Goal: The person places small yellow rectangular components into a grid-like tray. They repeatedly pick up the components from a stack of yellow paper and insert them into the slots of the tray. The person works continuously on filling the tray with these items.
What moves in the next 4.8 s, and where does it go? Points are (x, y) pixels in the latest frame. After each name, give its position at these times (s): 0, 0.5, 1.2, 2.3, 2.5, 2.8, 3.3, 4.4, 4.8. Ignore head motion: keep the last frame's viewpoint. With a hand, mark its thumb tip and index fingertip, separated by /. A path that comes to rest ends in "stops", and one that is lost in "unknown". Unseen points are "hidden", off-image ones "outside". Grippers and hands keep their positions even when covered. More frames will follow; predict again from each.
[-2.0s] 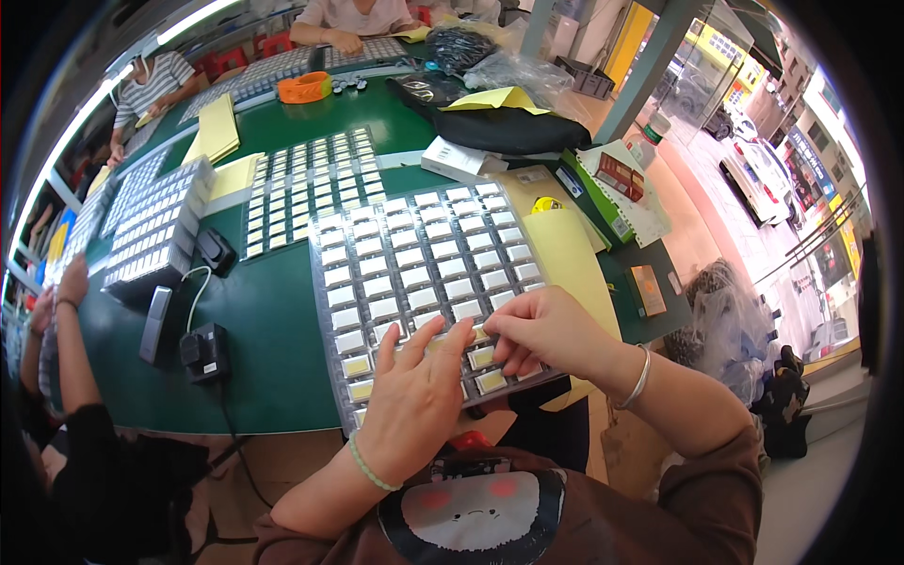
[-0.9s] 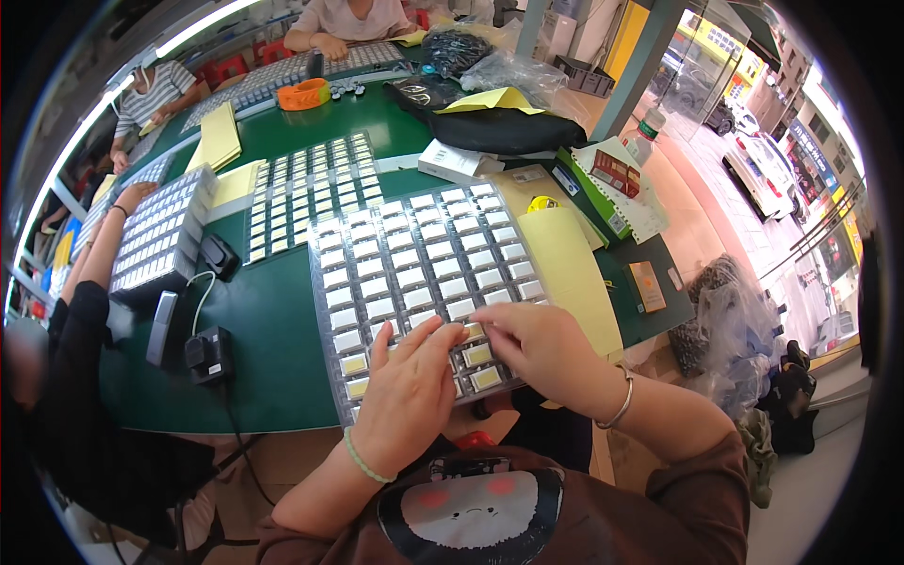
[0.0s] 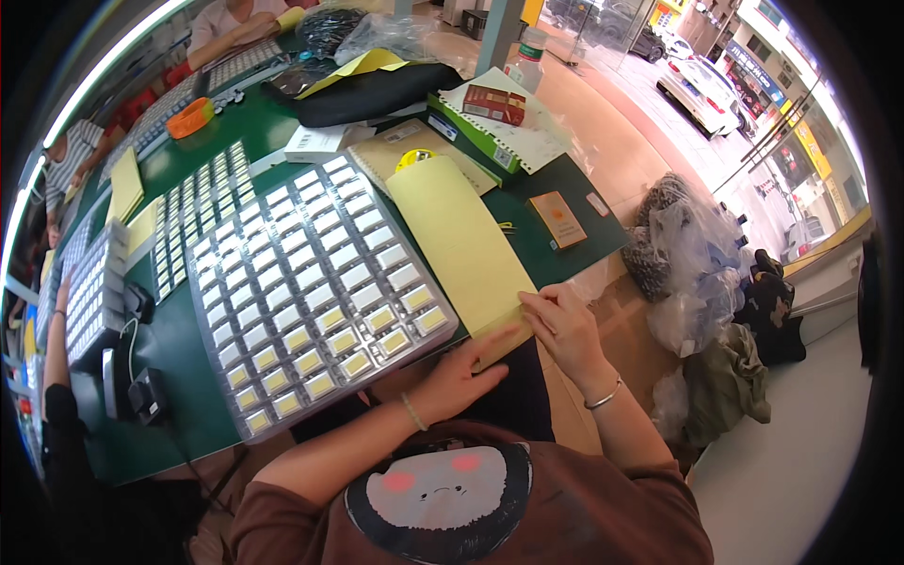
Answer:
yellow backing sheet: (459, 247) (460, 246) (437, 215) (437, 215) (437, 215) (437, 215) (437, 215) (461, 255) (464, 249)
small yellow rectangular sticker: hidden (537, 314) (382, 290) (378, 295) (379, 296) (372, 296) stops
left hand: (500, 370)/(511, 325) (489, 350)/(489, 308) (354, 359)/(349, 307) (365, 355)/(356, 291) (364, 354)/(361, 294) (362, 354)/(361, 302) (382, 380)/(389, 319) (483, 363)/(486, 320) (484, 350)/(483, 310)
right hand: (530, 313)/(524, 298) (546, 313)/(547, 307) (387, 276)/(395, 290) (382, 281)/(392, 296) (383, 283)/(389, 298) (395, 286)/(391, 276) (490, 261)/(473, 235) (531, 316)/(522, 296) (530, 318)/(523, 302)

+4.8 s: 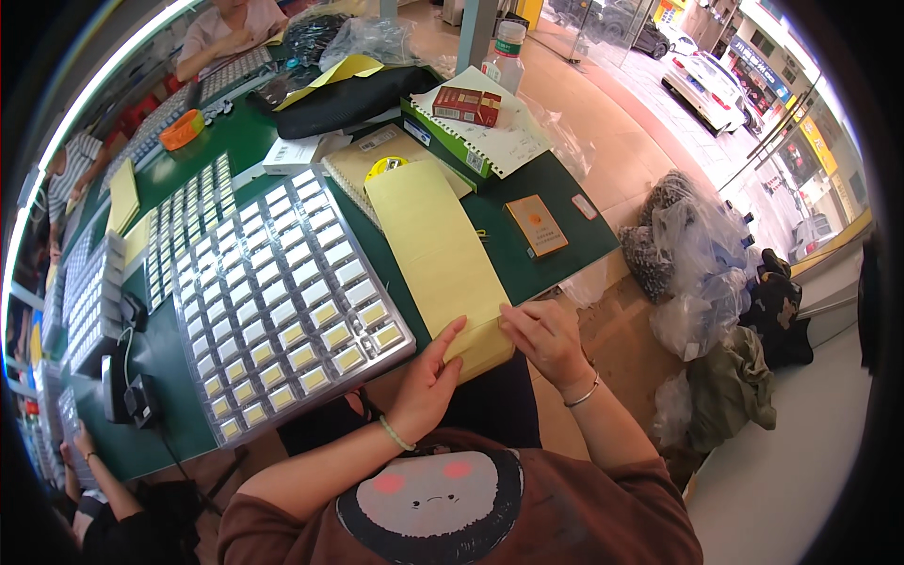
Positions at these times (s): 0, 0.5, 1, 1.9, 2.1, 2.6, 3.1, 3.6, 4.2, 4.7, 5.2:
yellow backing sheet: (441, 257) (438, 256) (438, 256) (399, 231) stops
small yellow rectangular sticker: hidden hidden (503, 320) (399, 290) (381, 288) (376, 290) (375, 291) (371, 291) (369, 290) (366, 292) (362, 293)
left hand: (461, 361)/(461, 320) (460, 362)/(459, 318) (459, 361)/(457, 317) (373, 395)/(379, 341) (348, 362)/(343, 306) (353, 369)/(343, 309) (353, 369)/(336, 306) (357, 362)/(333, 287) (359, 357)/(350, 285) (359, 350)/(355, 293) (344, 353)/(340, 289)
right hand: (509, 328)/(500, 313) (509, 330)/(501, 315) (511, 336)/(505, 322) (418, 294)/(412, 280) (400, 288)/(394, 276) (390, 285)/(389, 256) (387, 281)/(397, 262) (385, 285)/(393, 269) (379, 285)/(388, 271) (398, 301)/(382, 272) (436, 295)/(408, 258)

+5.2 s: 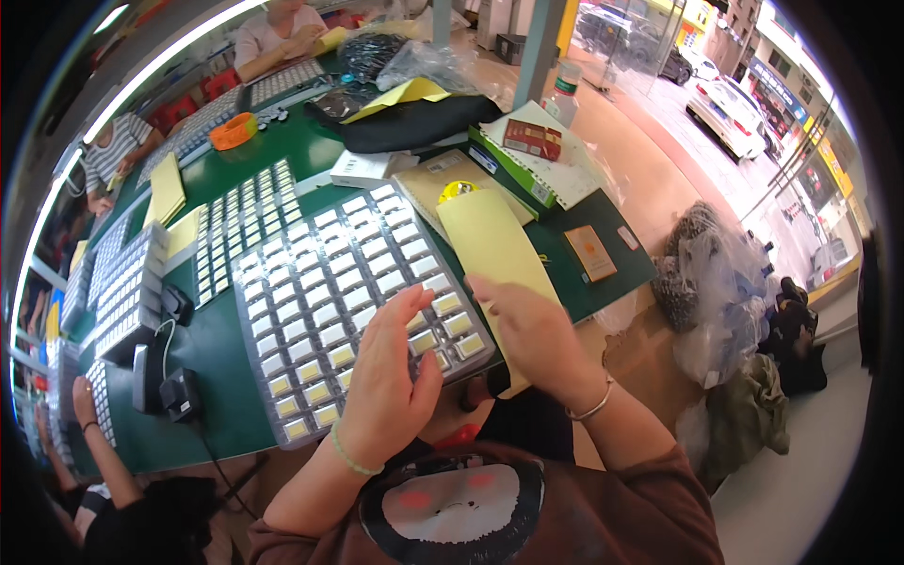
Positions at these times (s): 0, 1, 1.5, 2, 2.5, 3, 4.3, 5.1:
yellow backing sheet: (501, 266) (500, 281) (478, 229) stops
small yellow rectangular sticker: hidden (571, 335) (489, 299) (436, 285) stops
left hand: (425, 360)/(431, 299) (516, 395)/(541, 346) (484, 411)/(499, 378) (422, 371)/(425, 315) (414, 368)/(426, 312) (416, 368)/(426, 313) (426, 365)/(428, 310) (424, 367)/(427, 311)
right hand: (505, 311)/(483, 277) (576, 341)/(580, 331) (504, 292)/(503, 295) (443, 277)/(450, 285) (439, 279)/(450, 285) (442, 282)/(454, 288) (448, 266)/(461, 269) (439, 276)/(455, 276)

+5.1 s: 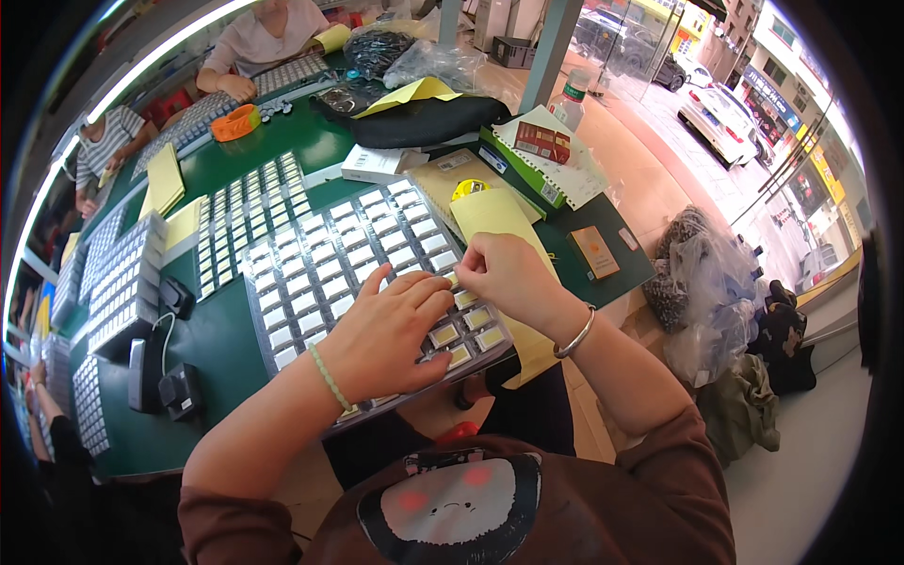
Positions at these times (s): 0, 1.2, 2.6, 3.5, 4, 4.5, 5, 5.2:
yellow backing sheet: (497, 226) (506, 272) (496, 275) (504, 257) stops
small yellow rectangular sticker: hidden hidden hidden (505, 292) (426, 292) stops
left hand: (444, 358)/(447, 303) (518, 386)/(521, 352) (520, 365)/(545, 321) (476, 412)/(504, 394) (392, 336)/(409, 295) (394, 338)/(408, 278) (394, 342)/(424, 295) (395, 341)/(422, 296)
right hand: (457, 270)/(472, 271) (563, 336)/(563, 311) (557, 344)/(564, 337) (536, 299)/(512, 294) (476, 280)/(447, 288) (468, 282)/(443, 291) (465, 283)/(440, 292) (463, 293)/(442, 296)

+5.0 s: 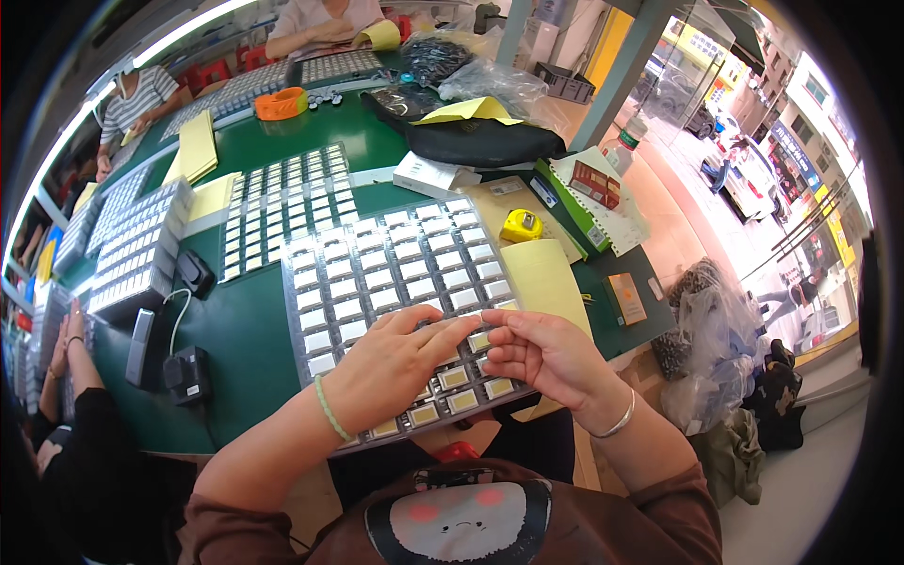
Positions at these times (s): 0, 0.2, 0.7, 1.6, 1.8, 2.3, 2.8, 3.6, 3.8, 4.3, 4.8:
yellow backing sheet: (547, 287) (547, 287) (547, 287) (532, 312) (540, 310) (544, 306) (549, 310) (560, 318) (553, 297) stops
small yellow rectangular sticker: hidden hidden hidden hidden hidden hidden hidden (620, 381) (599, 352) (441, 325) (441, 331)
left hand: (432, 362)/(473, 320) (434, 361)/(470, 320) (436, 357)/(463, 319) (525, 423)/(542, 404) (531, 424)/(549, 401) (530, 412)/(567, 371) (531, 412)/(566, 370) (539, 409)/(572, 372) (547, 449)/(583, 418) (400, 356)/(416, 328) (406, 365)/(424, 329)
right hand: (513, 313)/(486, 318) (509, 323)/(485, 321) (505, 346)/(484, 311) (573, 394)/(578, 372) (573, 393)/(580, 374) (575, 385)/(578, 367) (573, 388)/(582, 372) (624, 389)/(627, 382) (617, 374)/(604, 357) (475, 319)/(453, 327) (479, 320)/(456, 329)

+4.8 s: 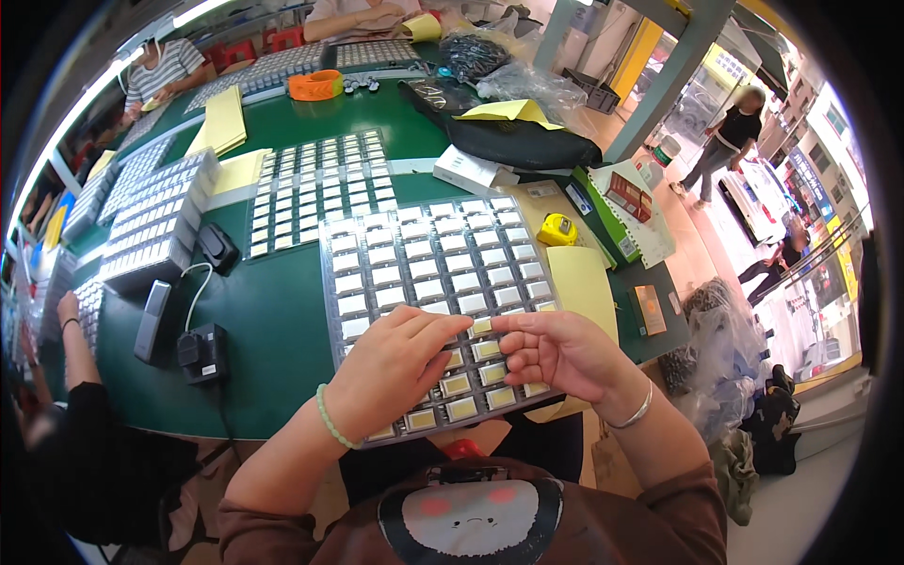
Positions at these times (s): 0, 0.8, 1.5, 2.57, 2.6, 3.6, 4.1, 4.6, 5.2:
yellow backing sheet: (582, 291) (582, 291) (582, 291) (565, 311) (564, 311) (559, 315) (562, 306) (559, 309) (592, 307)
small yellow rectangular sticker: hidden hidden hidden hidden hidden hidden hidden (619, 376) (473, 327)
left hand: (445, 357)/(467, 323) (444, 361)/(476, 326) (436, 359)/(472, 325) (546, 432)/(566, 409) (545, 433)/(565, 409) (556, 421)/(572, 387) (553, 420)/(570, 384) (557, 425)/(576, 396) (430, 378)/(442, 355)
right hand: (521, 318)/(496, 326) (519, 315)/(489, 326) (512, 355)/(494, 310) (591, 400)/(597, 381) (591, 399)/(598, 382) (593, 385)/(599, 370) (593, 385)/(600, 378) (624, 385)/(629, 377) (515, 337)/(481, 326)

